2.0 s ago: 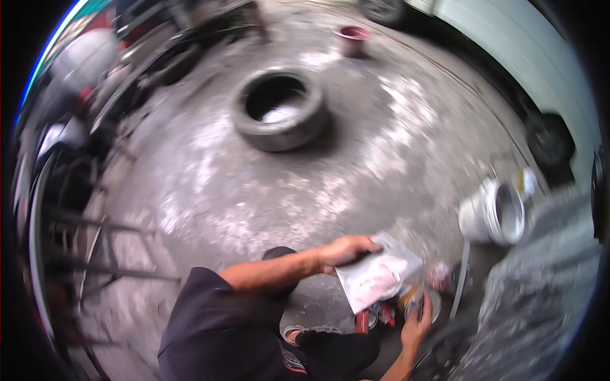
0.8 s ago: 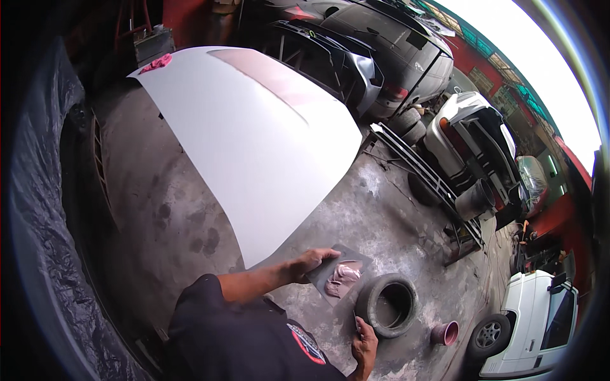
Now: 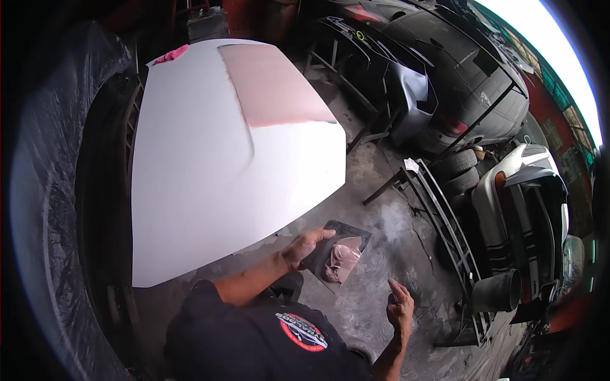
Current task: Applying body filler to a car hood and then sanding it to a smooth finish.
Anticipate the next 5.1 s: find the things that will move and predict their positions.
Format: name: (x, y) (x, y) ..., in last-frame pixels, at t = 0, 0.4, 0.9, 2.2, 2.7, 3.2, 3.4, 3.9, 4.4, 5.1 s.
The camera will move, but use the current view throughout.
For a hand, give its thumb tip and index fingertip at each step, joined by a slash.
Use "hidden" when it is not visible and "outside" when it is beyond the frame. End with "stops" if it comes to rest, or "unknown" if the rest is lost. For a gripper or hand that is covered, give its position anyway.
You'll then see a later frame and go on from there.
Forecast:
metal mixing plate with pink filler: (337, 254) (379, 185) (362, 126) (289, 58) (263, 62) (273, 62) (271, 63) (263, 51) (256, 40) (252, 50)
dark metal filler spreader: (394, 290) (406, 235) (404, 149) (285, 54) (251, 51) (239, 59) (246, 62) (248, 40) (253, 44) (239, 36)
left hand: (328, 230)/(341, 238) (371, 169)/(378, 175) (352, 118)/(357, 121) (294, 61)/(282, 59) (260, 63)/(256, 67) (276, 62)/(270, 68) (274, 62)/(268, 68) (271, 50)/(262, 55) (258, 38)/(254, 42) (254, 50)/(249, 54)
right hand: (394, 299)/(393, 283) (407, 243)/(405, 233) (407, 150)/(402, 146) (287, 50)/(279, 51) (249, 45)/(243, 53) (237, 56)/(233, 61) (243, 59)/(238, 63) (249, 41)/(249, 39) (254, 45)/(257, 42) (239, 37)/(242, 35)

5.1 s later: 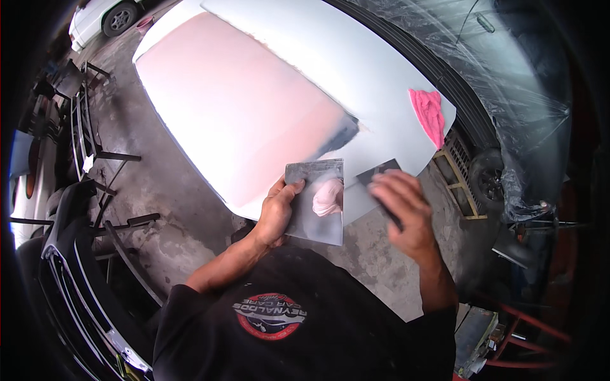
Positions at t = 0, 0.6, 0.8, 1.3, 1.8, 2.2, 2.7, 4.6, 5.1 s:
metal mixing plate with pink filler: (315, 201) (282, 200) (249, 216) (166, 255) (161, 277) (160, 285) (163, 272) (187, 225) (195, 228)
dark metal filler spreader: (383, 190) (309, 231) (316, 211) (212, 280) (187, 272) (187, 286) (180, 280) (306, 180) (304, 156)
left hand: (299, 182)/(308, 174) (264, 189)/(282, 187) (227, 200)/(246, 196) (163, 262)/(155, 238) (142, 274)/(147, 260) (142, 276)/(145, 262) (145, 264)/(151, 255) (162, 231)/(174, 217) (171, 232)/(183, 222)
right hand: (391, 212)/(376, 187) (311, 255)/(293, 236) (318, 231)/(298, 217) (221, 285)/(193, 280) (202, 273)/(172, 269) (210, 290)/(179, 298) (201, 291)/(168, 290) (313, 187)/(301, 165) (314, 159)/(306, 140)

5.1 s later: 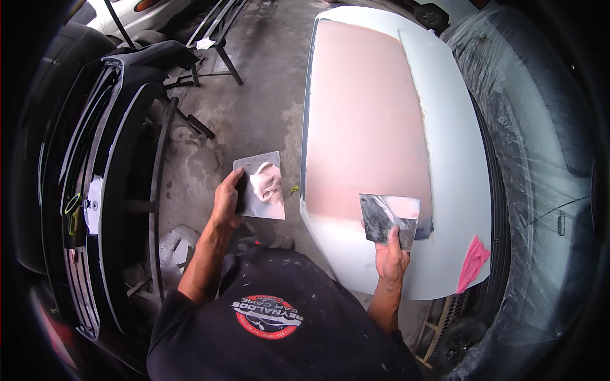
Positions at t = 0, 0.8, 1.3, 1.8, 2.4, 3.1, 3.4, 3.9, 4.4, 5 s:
metal mixing plate with pink filler: (259, 186) (263, 180) (252, 176) (249, 114) (258, 118) (296, 179) (257, 141) (255, 161) (243, 143) (269, 61)
dark metal filler spreader: (390, 220) (339, 172) (348, 142) (332, 131) (295, 122) (333, 205) (368, 227) (389, 214) (369, 193) (376, 137)
left hand: (238, 170)/(254, 172) (243, 158)/(257, 164) (230, 155)/(248, 161) (238, 90)/(252, 101) (254, 94)/(263, 108) (284, 159)/(294, 160) (222, 129)/(237, 124) (229, 146)/(248, 142) (225, 128)/(242, 126) (262, 45)/(276, 51)
right hand: (395, 229)/(399, 210) (344, 194)/(327, 175) (351, 160)/(335, 141) (337, 135)/(336, 124) (292, 145)/(279, 126) (335, 226)/(315, 213) (366, 245)/(356, 225) (395, 228)/(388, 201) (372, 206)/(375, 182) (381, 147)/(383, 136)

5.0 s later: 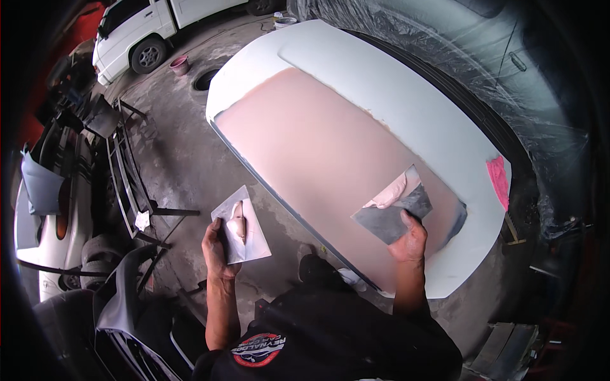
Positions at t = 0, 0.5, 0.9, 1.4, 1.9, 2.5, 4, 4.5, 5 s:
metal mixing plate with pink filler: (240, 227) (217, 133) (232, 88) (241, 94) (245, 88) (248, 89) (282, 74) (279, 87) (281, 93)
dark metal filler spreader: (393, 206) (361, 132) (310, 100) (309, 92) (311, 97) (329, 106) (362, 138) (359, 137) (373, 151)
left hand: (218, 219)/(234, 210) (203, 123)/(217, 120) (225, 76)/(236, 79) (236, 83)/(246, 88) (240, 76)/(250, 82) (244, 76)/(256, 82) (271, 60)/(285, 66) (271, 72)/(283, 78) (271, 76)/(284, 83)
right hand: (407, 214)/(395, 197) (359, 139)/(369, 132) (310, 110)/(310, 91) (308, 99)/(308, 88) (310, 105)/(310, 91) (328, 116)/(328, 101) (357, 149)/(360, 130) (356, 149)/(357, 131) (369, 163)/(373, 145)

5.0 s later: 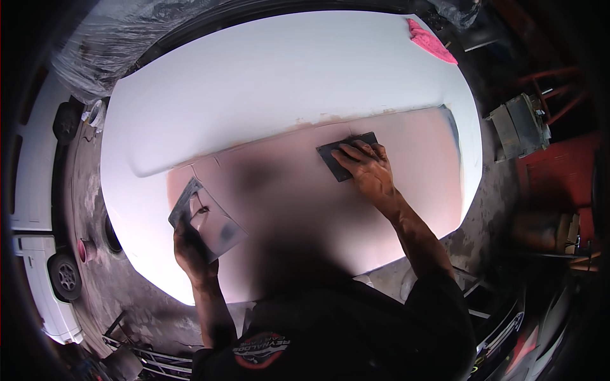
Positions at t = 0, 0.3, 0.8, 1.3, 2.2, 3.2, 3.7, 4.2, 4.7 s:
metal mixing plate with pink filler: (207, 220) (221, 220) (235, 215) (262, 199) (296, 188) (287, 202) (289, 202) (299, 203) (322, 222)
dark metal filler spreader: (348, 156) (366, 136) (385, 136) (404, 138) (353, 226) (427, 124) (433, 123) (445, 131) (447, 148)
left hand: (178, 223)/(191, 204) (192, 220)/(206, 200) (208, 212)/(221, 193) (229, 189)/(247, 174) (264, 193)/(268, 176) (265, 212)/(257, 200) (267, 211)/(261, 199) (275, 205)/(276, 189) (293, 227)/(302, 201)
right hand: (355, 171)/(341, 151) (371, 154)/(359, 133) (384, 155)/(376, 133) (402, 156)/(397, 134) (361, 247)/(345, 228) (429, 141)/(421, 124) (439, 139)/(428, 121) (451, 146)/(439, 126) (454, 159)/(447, 141)

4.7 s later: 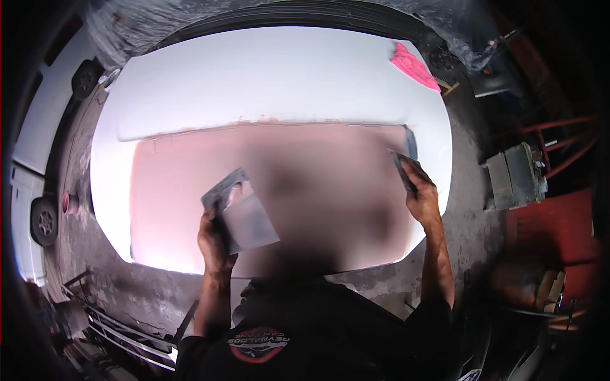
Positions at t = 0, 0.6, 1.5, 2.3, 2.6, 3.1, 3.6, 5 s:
metal mixing plate with pink filler: (240, 211) (243, 257) (389, 238) (246, 302) (235, 307) (240, 301) (240, 300) (355, 282)
dark metal filler spreader: (404, 172) (334, 233) (424, 229) (376, 162) (162, 137) (148, 143) (141, 147) (386, 136)
left hand: (208, 206)/(230, 189) (212, 257)/(224, 235) (382, 242)/(373, 230) (245, 321)/(233, 318) (233, 321)/(230, 319) (238, 312)/(235, 309) (236, 312)/(235, 308) (363, 301)/(345, 308)
right hand: (410, 186)/(404, 165) (339, 247)/(317, 238) (423, 237)/(425, 240) (384, 168)/(369, 154) (177, 116)/(157, 139) (159, 128)/(146, 143) (149, 128)/(138, 147) (399, 133)/(383, 143)

